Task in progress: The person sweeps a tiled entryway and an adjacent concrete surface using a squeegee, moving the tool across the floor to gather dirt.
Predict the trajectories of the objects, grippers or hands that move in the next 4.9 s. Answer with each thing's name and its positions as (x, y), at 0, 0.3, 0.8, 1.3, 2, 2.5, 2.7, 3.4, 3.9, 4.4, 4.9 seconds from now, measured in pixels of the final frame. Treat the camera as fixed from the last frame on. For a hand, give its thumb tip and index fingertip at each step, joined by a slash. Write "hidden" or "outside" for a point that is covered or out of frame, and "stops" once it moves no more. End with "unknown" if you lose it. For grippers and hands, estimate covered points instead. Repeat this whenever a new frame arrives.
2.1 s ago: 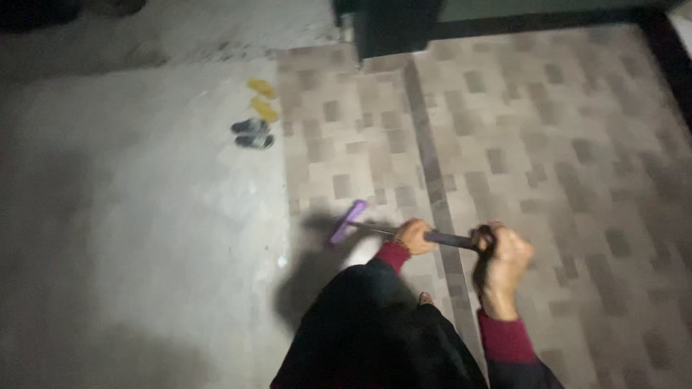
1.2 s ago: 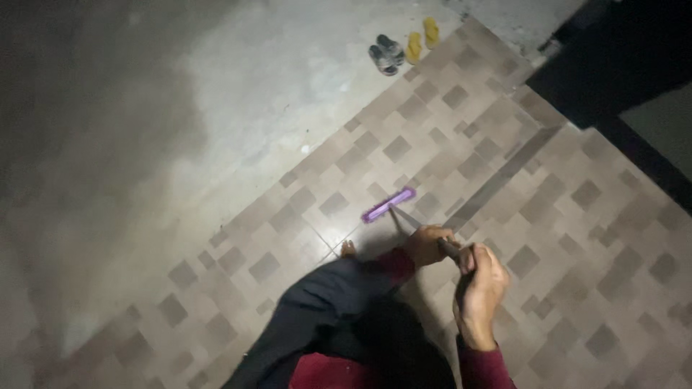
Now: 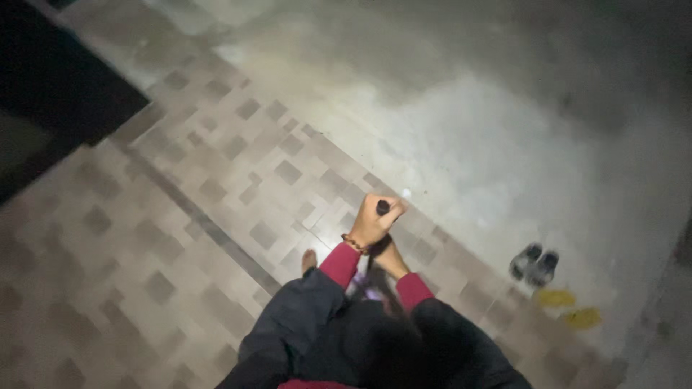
purple squeegee with long grey handle: (374, 251) (376, 229) (362, 205) (454, 295) (559, 356) outside outside outside outside outside outside
left hand: (401, 205)/(384, 216) (422, 172)/(405, 185) (405, 179)/(394, 188) (487, 284)/(472, 286) (564, 358)/(565, 372) outside outside outside outside outside outside
right hand: (360, 241)/(364, 228) (373, 213)/(376, 202) (359, 203)/(361, 197) (435, 264)/(437, 256) (530, 335)/(532, 331) outside/(432, 378) (404, 387)/(395, 384) outside outside outside outside

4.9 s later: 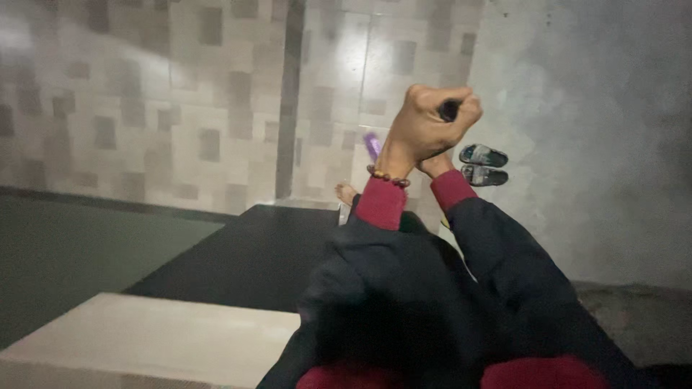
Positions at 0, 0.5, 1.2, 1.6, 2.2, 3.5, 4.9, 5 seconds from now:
purple squeegee with long grey handle: (405, 140) (528, 153) (513, 130) (494, 148) (365, 200) (320, 214) (322, 150) (335, 158)
left hand: (475, 102)/(463, 116) (533, 156)/(514, 166) (469, 155)/(461, 156) (433, 175)/(434, 177) (333, 192)/(329, 200) (433, 141)/(422, 154) (387, 22)/(386, 46) (381, 3)/(381, 29)
right hand: (400, 142)/(407, 120) (473, 148)/(478, 147) (475, 135)/(467, 143) (434, 163)/(426, 157) (304, 200)/(302, 194) (247, 199)/(251, 197) (252, 168)/(252, 167) (263, 162)/(263, 161)

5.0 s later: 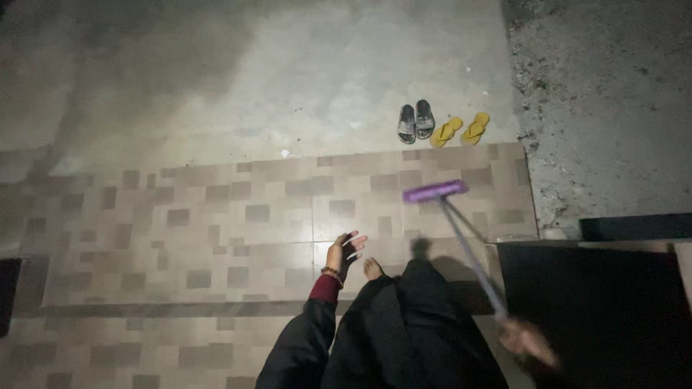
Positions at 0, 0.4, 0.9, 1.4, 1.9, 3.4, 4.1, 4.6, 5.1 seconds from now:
purple squeegee with long grey handle: (470, 254) (455, 164) (463, 256) outside outside outside outside outside outside
left hand: (343, 233)/(356, 230) (352, 223)/(362, 218) (494, 344)/(507, 309) outside outside outside outside unknown
right hand: (495, 323)/(491, 324) (471, 174)/(463, 176) (475, 278)/(465, 266) (516, 380)/(494, 361) outside outside outside outside outside

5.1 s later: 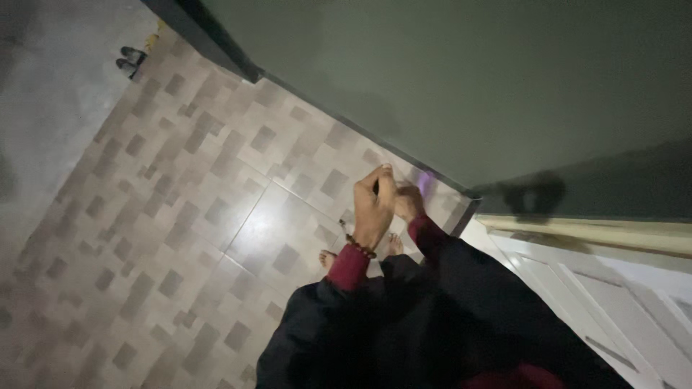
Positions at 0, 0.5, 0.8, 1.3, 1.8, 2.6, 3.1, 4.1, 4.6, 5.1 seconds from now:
purple squeegee with long grey handle: (407, 188) (384, 193) (426, 212) (341, 163) (378, 188) (251, 117) (283, 109) (297, 148) (252, 101) (304, 132)
left hand: (390, 172)/(394, 179) (372, 194)/(374, 210) (412, 189)/(412, 201) (413, 195)/(406, 208) (346, 170)/(356, 189) (203, 49)/(214, 77) (233, 37)/(248, 65) (290, 61)/(301, 70) (294, 68)/(308, 84) (319, 140)/(326, 136)
right hand: (382, 194)/(392, 196) (370, 206)/(369, 203) (406, 217)/(411, 211) (359, 188)/(361, 185) (372, 192)/(375, 192) (258, 110)/(266, 104) (274, 102)/(280, 93) (246, 112)/(250, 123) (269, 113)/(273, 118) (325, 149)/(330, 153)

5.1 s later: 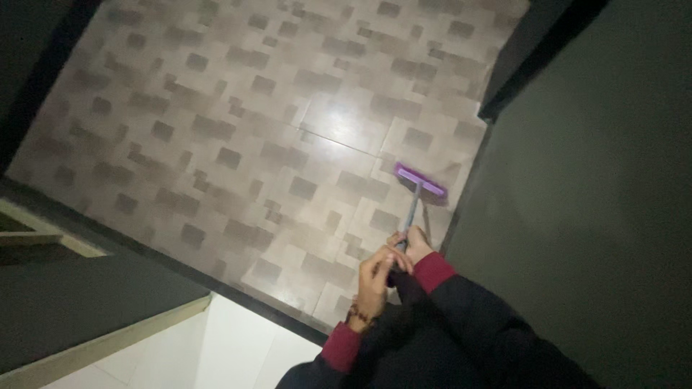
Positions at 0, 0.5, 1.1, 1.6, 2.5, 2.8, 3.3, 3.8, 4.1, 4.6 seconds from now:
purple squeegee with long grey handle: (411, 216) (439, 172) (428, 155) (422, 151) (423, 165) (397, 180) (319, 290) (343, 226) (293, 354) (324, 280)
left hand: (391, 257)/(400, 260) (430, 238)/(428, 248) (420, 208)/(425, 213) (394, 224)/(402, 230) (407, 213)/(410, 219) (367, 222)/(371, 222) (282, 344)/(300, 356) (301, 279)/(313, 287) outside (282, 369)/(299, 372)
right hand: (405, 227)/(401, 235) (428, 188)/(423, 190) (414, 179)/(411, 185) (412, 176)/(406, 172) (419, 188)/(414, 188) (393, 208)/(385, 208) (332, 290)/(324, 289) (349, 235)/(338, 233) (320, 340)/(300, 334) (335, 290)/(330, 287)

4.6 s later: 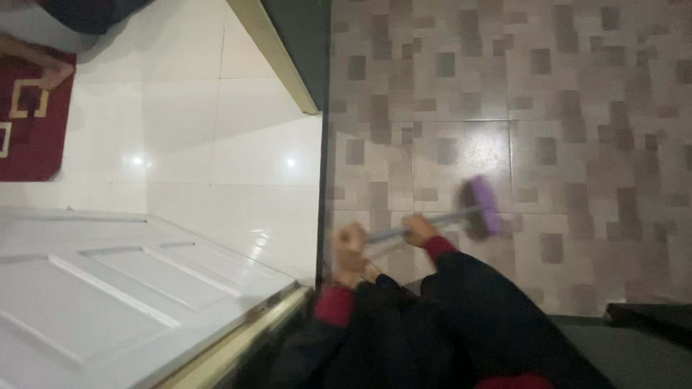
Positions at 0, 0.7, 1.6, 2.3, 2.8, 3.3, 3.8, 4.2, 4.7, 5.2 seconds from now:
purple squeegee with long grey handle: (427, 224) (352, 207) (325, 196) (399, 143) (379, 96) (428, 46) (352, 19) (402, 34) (426, 10) outside
left hand: (357, 225)/(359, 241) (304, 194)/(304, 215) (295, 180)/(301, 203) (403, 130)/(386, 136) (376, 63)/(367, 70) (373, 60)/(362, 57) outside outside outside outside
right hand: (403, 233)/(403, 227) (353, 215)/(355, 214) (328, 205)/(332, 201) (376, 169)/(378, 165) (365, 126)/(370, 123) (405, 83)/(407, 82) (337, 70)/(344, 67) (392, 82)/(396, 82) (403, 49)/(410, 44) (348, 36)/(350, 35)

